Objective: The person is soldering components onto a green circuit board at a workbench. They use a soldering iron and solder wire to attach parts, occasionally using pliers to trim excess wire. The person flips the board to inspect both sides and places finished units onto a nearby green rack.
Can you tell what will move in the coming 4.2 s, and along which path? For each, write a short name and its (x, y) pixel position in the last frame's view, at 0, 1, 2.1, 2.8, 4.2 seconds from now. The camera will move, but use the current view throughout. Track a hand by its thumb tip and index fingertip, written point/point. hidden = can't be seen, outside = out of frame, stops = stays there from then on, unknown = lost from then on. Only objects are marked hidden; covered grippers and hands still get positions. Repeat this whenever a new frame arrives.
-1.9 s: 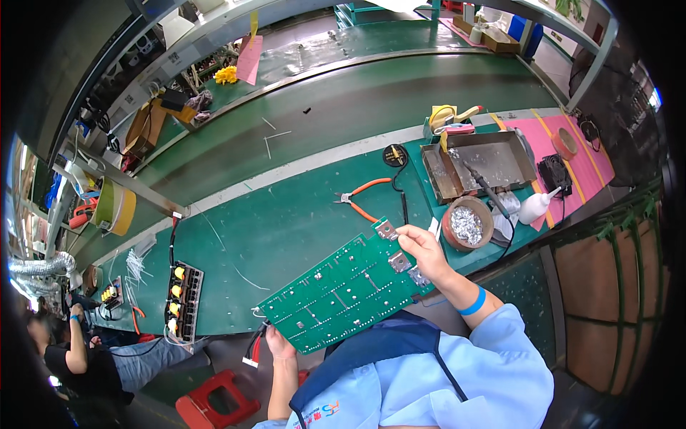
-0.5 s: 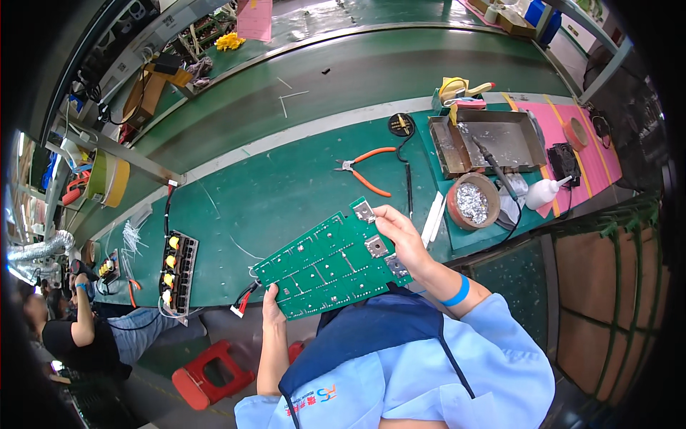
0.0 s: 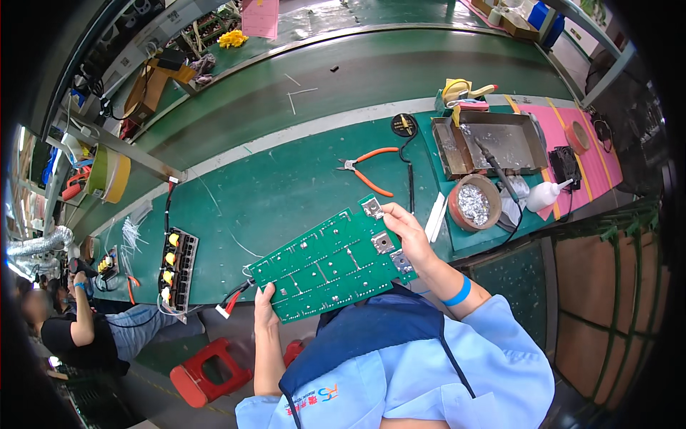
green circuit board with yellow transformers: (330, 264) (330, 265) (340, 258) (341, 255) (348, 260)
right hand: (385, 214)/(372, 213) (385, 210)/(373, 209) (398, 196)/(385, 196) (406, 189)/(394, 189) (432, 194)/(415, 190)

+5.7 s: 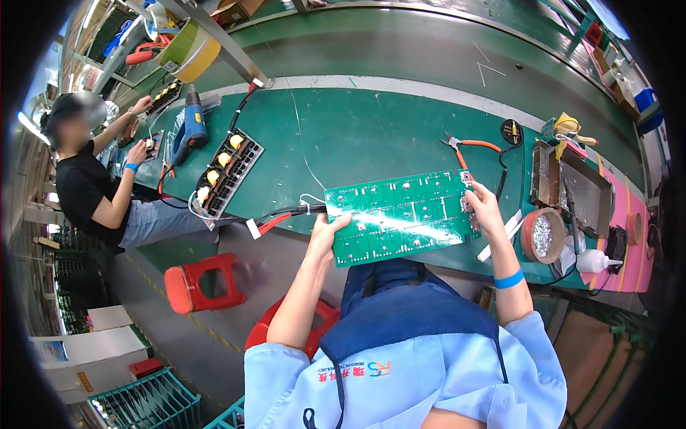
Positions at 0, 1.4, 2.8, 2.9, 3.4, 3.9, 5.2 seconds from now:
soldering iron: (571, 209) (571, 209) (571, 209) (571, 209) (575, 228) (578, 232) (571, 210)
left hand: (349, 216)/(340, 203) (350, 201)/(344, 191) (343, 200)/(343, 192) (344, 197)/(342, 191) (346, 197)/(344, 195) (345, 190)/(346, 193) (342, 199)/(343, 194)
right hand: (465, 195)/(465, 182) (399, 212)/(401, 189) (507, 214)/(509, 219) (528, 225)/(528, 226) (586, 258)/(577, 247) (590, 259)/(581, 250) (380, 199)/(373, 177)

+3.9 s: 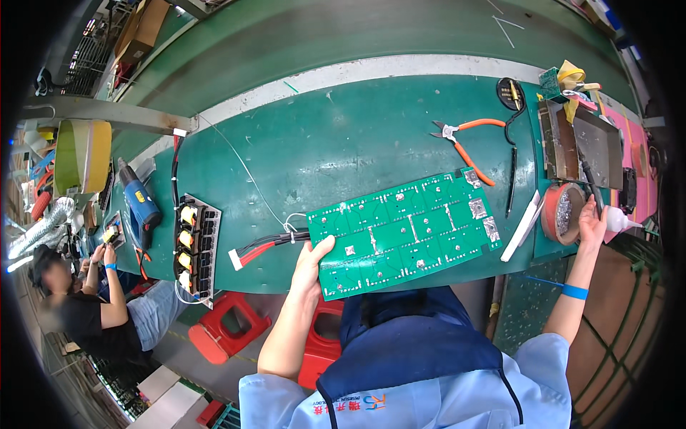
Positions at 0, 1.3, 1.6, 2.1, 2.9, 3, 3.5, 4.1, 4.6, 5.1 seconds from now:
green circuit board with yellow transformers: (401, 234) (401, 235) (396, 236) (397, 238) (384, 261) (387, 262) (406, 253) (399, 236) (400, 242) (397, 244)
left hand: (331, 237)/(332, 231) (331, 247)/(329, 232) (325, 245)/(331, 233) (325, 259)/(326, 231) (295, 306)/(265, 245) (301, 304)/(270, 242) (317, 293)/(287, 228) (313, 256)/(310, 226) (312, 264)/(311, 236) (301, 254)/(312, 238)
right hand: (604, 205)/(594, 196) (377, 238)/(360, 217) (380, 234)/(373, 220) (488, 203)/(466, 190) (502, 207)/(485, 181) (508, 205)/(491, 181) (521, 196)/(508, 173) (508, 177)/(487, 157) (500, 183)/(479, 166) (511, 182)/(486, 170)

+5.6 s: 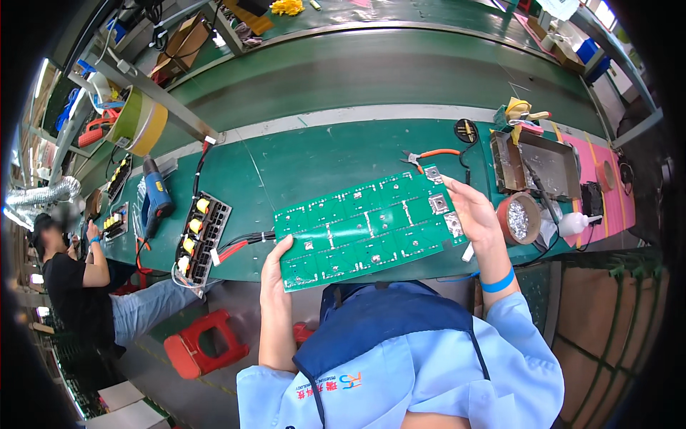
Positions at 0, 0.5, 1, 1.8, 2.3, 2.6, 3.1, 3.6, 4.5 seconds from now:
green circuit board with yellow transformers: (366, 230) (363, 233) (352, 242) (351, 244) (357, 242) (369, 229) (365, 233) (371, 235) (380, 235)
soldering iron: (540, 189) (540, 189) (540, 189) (540, 189) (540, 189) (540, 189) (540, 189) (546, 193) (420, 254)
left hand: (291, 236)/(299, 229) (298, 237)/(302, 229) (302, 248)/(298, 238) (303, 247)/(300, 240) (306, 244)/(300, 234) (313, 224)/(309, 217) (320, 239)/(304, 220) (320, 240)/(304, 217) (332, 257)/(312, 209)
right hand: (452, 181)/(431, 174) (441, 191)/(426, 186) (395, 226)/(382, 216) (394, 224)/(382, 217) (408, 228)/(412, 220) (359, 275)/(348, 242) (421, 232)/(426, 223) (563, 207)/(553, 197) (413, 267)/(411, 255)

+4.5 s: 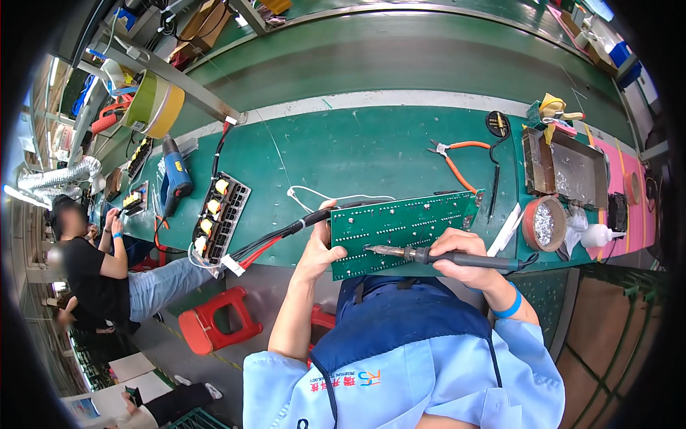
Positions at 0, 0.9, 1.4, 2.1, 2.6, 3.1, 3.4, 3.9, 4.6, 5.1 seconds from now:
green circuit board with yellow transformers: (402, 231) (401, 232) (401, 232) (390, 231) (387, 232) (388, 232) (386, 232) (388, 226) (384, 190) (356, 233)
soldering iron: (442, 257) (438, 251) (440, 252) (431, 256) (422, 266) (427, 261) (452, 246) (575, 207) (570, 196) (570, 196)
left hand: (350, 251)/(333, 197) (350, 256)/(334, 200) (351, 256)/(334, 199) (333, 238)/(325, 214) (333, 240)/(324, 216) (332, 241)/(322, 216) (331, 240)/(320, 218) (332, 240)/(323, 217) (339, 234)/(358, 212) (333, 289)/(355, 288)
right hand: (433, 268)/(432, 255) (428, 259)/(426, 250) (438, 258)/(435, 247) (424, 260)/(419, 250) (413, 275)/(411, 259) (421, 265)/(417, 253) (455, 252)/(461, 242) (587, 224)/(578, 212) (523, 209)/(514, 202) (392, 211)/(369, 183)

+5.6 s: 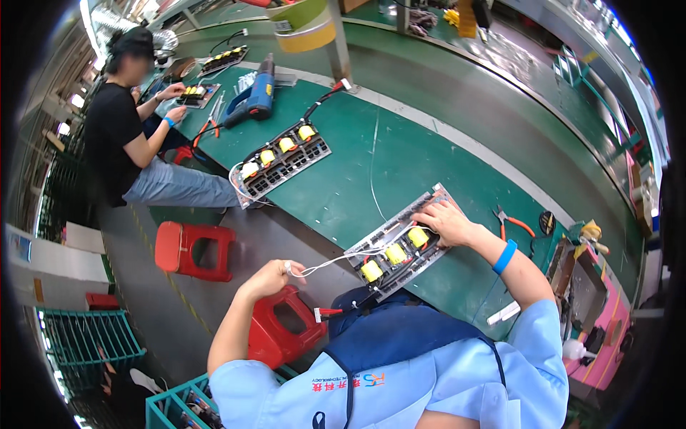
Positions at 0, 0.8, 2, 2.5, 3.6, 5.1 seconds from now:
green circuit board with yellow transformers: (403, 242) (409, 234) outside outside outside hidden
green circuit board with yellow transformers: (280, 161) (280, 161) (280, 161) (280, 161) (280, 161) (331, 194)
left hand: (286, 280)/(304, 280) (416, 243)/(403, 211) outside outside/(154, 425) (137, 368)/(126, 357) (321, 182)/(317, 162)
right hand: (438, 240)/(415, 218) (438, 226)/(421, 207) (306, 385)/(298, 383) (325, 390)/(317, 387) (346, 340)/(341, 332) (400, 284)/(402, 274)

